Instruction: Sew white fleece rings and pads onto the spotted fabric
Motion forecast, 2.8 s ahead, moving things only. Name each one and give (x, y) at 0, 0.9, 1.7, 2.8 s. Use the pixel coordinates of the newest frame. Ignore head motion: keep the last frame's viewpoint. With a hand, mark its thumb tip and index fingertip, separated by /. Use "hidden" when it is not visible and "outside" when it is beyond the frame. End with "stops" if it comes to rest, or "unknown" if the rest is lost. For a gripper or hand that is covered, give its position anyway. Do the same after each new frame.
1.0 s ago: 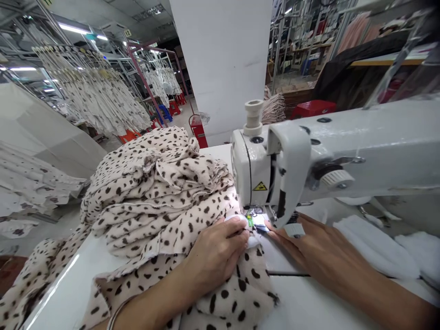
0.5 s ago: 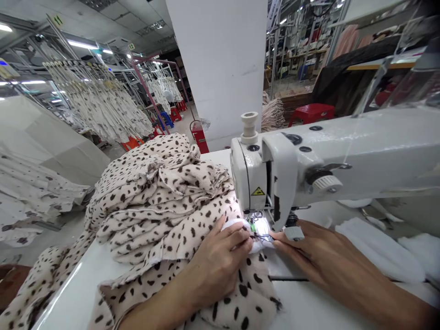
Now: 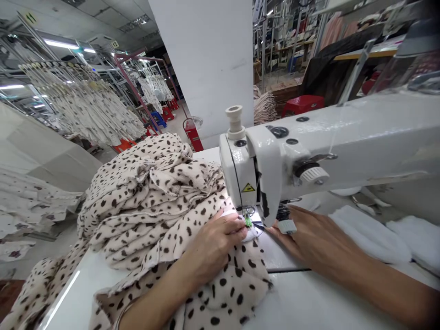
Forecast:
spotted fleece garment: (220, 280) (211, 279) (206, 282) (192, 315)
white-rimmed fleece ear piece: (241, 225) hidden hidden (217, 275)
red thread snips: (267, 228) (275, 227) hidden (309, 217)
left hand: (233, 232)/(250, 237) (243, 229)/(246, 230) (229, 222)/(244, 228) (222, 273)/(224, 253)
right hand: (274, 223)/(283, 234) (281, 215)/(290, 229) (282, 219)/(280, 222) (269, 245)/(279, 255)

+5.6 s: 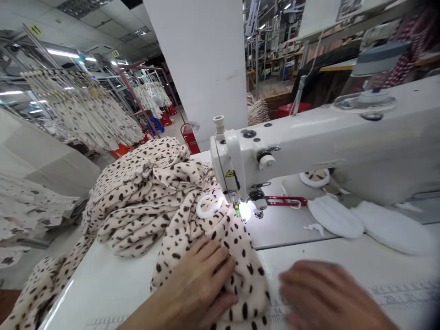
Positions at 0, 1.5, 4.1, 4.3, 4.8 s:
spotted fleece garment: (210, 257) (203, 256) (199, 249) (199, 253) (199, 254)
white-rimmed fleece ear piece: (335, 217) hidden (239, 243) stops
left hand: (234, 287)/(239, 263) (229, 257)/(250, 256) (227, 247)/(244, 239) (228, 252)/(244, 241) (235, 253)/(243, 243)

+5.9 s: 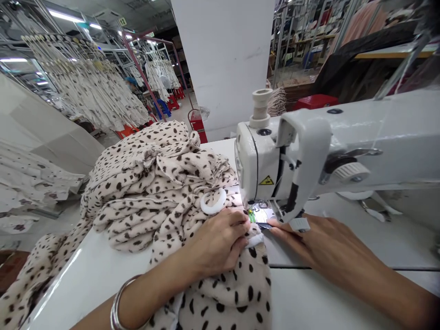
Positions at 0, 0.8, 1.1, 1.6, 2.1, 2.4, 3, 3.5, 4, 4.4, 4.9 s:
spotted fleece garment: (220, 280) (219, 286) (218, 286) (214, 284) (213, 285) (215, 286) (215, 277) (208, 278) (208, 278) (207, 277) (204, 277)
white-rimmed fleece ear piece: (213, 201) (213, 200) (213, 200) (213, 199) (213, 198) (213, 198) (213, 193) stops
left hand: (247, 238)/(256, 231) (245, 234)/(257, 232) (244, 235)/(255, 231) (242, 230)/(252, 228) (249, 239)/(256, 232) (253, 237)/(254, 233) (246, 222)/(249, 223) (238, 218)/(245, 219) (238, 219)/(246, 222) (239, 219)/(246, 220) (232, 216)/(244, 219)
right hand: (279, 227)/(294, 241) (275, 223)/(297, 242) (277, 228)/(309, 252) (273, 223)/(293, 240) (277, 222)/(298, 239) (277, 227)/(304, 248) (281, 216)/(297, 231) (299, 210)/(286, 200) (299, 211)/(284, 200) (297, 210)/(285, 202) (297, 208)/(285, 201)

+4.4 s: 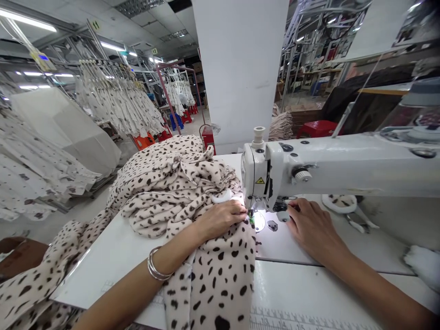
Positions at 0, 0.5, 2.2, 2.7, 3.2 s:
spotted fleece garment: (212, 261) (210, 261) (243, 322) outside outside
white-rimmed fleece ear piece: hidden hidden (233, 321) outside outside
left hand: (242, 217)/(247, 220) (236, 214)/(246, 218) (231, 230)/(229, 226) outside/(274, 304) (240, 291)/(230, 315)

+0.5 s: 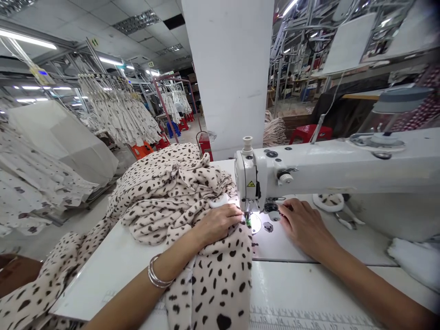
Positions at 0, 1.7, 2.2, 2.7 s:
spotted fleece garment: (210, 264) (241, 317) outside outside
white-rimmed fleece ear piece: hidden (232, 317) (255, 328) outside
left hand: (233, 217)/(243, 221) (228, 230)/(226, 227) (270, 326)/(265, 293) (235, 282)/(228, 307)

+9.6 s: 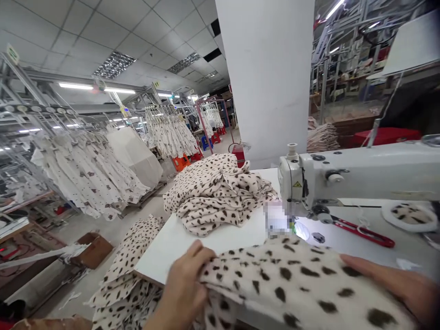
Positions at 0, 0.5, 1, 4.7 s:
spotted fleece garment: (289, 284) (262, 260) (245, 244) (236, 233)

